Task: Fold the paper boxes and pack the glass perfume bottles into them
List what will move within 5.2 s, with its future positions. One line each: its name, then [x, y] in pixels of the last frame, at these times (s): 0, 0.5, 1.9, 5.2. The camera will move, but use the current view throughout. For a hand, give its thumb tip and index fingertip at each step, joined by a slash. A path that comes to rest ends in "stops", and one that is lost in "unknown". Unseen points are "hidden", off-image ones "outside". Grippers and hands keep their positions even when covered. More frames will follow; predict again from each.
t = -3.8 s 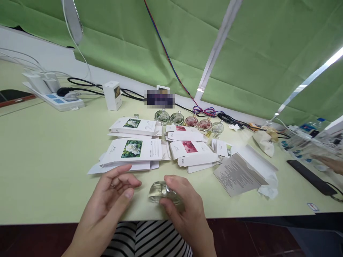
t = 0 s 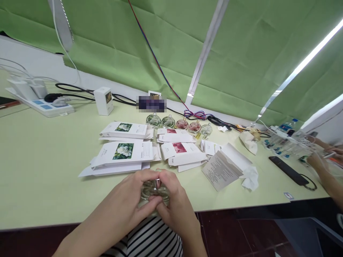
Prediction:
clear glass perfume bottle: [154, 191] [158, 194] [156, 172] hidden
clear perfume bottle cap: [157, 183] [160, 185] [169, 157] hidden
white printed perfume box: [225, 168] [225, 168] [161, 195] [154, 185]
left hand: [153, 193]/[159, 176] [154, 191]/[163, 181] [154, 177]/[157, 163] unknown
right hand: [157, 197]/[161, 174] [159, 197]/[166, 175] [156, 205]/[159, 185] [172, 193]/[168, 179]

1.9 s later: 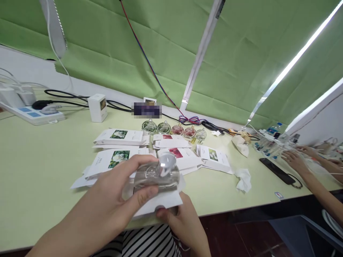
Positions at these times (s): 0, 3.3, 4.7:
white printed perfume box: [160, 202] [152, 190] [154, 191]
right hand: [155, 213]/[157, 192] [171, 199]/[167, 185] [174, 194]/[167, 188]

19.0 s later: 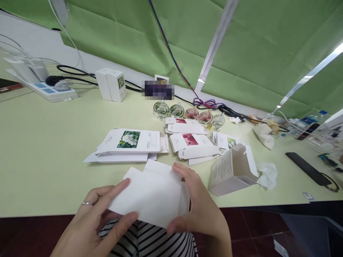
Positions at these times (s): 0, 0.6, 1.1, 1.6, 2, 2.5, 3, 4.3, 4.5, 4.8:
plain white cardboard insert: [152, 194] [152, 192] [149, 194] [146, 196] [148, 200] [168, 182] [159, 200] [149, 180] stops
left hand: [133, 210]/[127, 182] [135, 204]/[125, 177] [135, 186]/[121, 161] [135, 183]/[120, 159] [127, 216]/[139, 170] [138, 208]/[131, 170] [125, 211]/[135, 185] [121, 205]/[134, 193] [122, 203]/[133, 192] [122, 201]/[130, 192]
right hand: [160, 237]/[172, 168] [163, 240]/[170, 171] [165, 231]/[170, 179] [167, 225]/[172, 176] [166, 235]/[172, 171] [187, 187]/[183, 179] [166, 233]/[171, 172] [170, 208]/[172, 164] [168, 208]/[168, 162] [164, 206]/[169, 162]

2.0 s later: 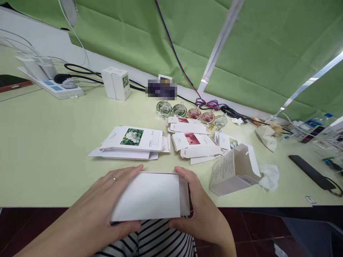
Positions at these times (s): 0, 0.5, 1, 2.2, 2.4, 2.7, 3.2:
plain white cardboard insert: [150, 196] [169, 179] [160, 196] [151, 177] stops
left hand: [129, 211]/[142, 167] [140, 203]/[135, 165] [127, 205]/[138, 181] [124, 199]/[136, 188] [124, 198]/[135, 188] [125, 196]/[132, 188] [125, 196]/[134, 191]
right hand: [166, 231]/[174, 169] [189, 185]/[185, 176] [166, 229]/[173, 170] [171, 205]/[174, 162] [169, 205]/[170, 160] [166, 202]/[171, 160] [168, 203]/[169, 165]

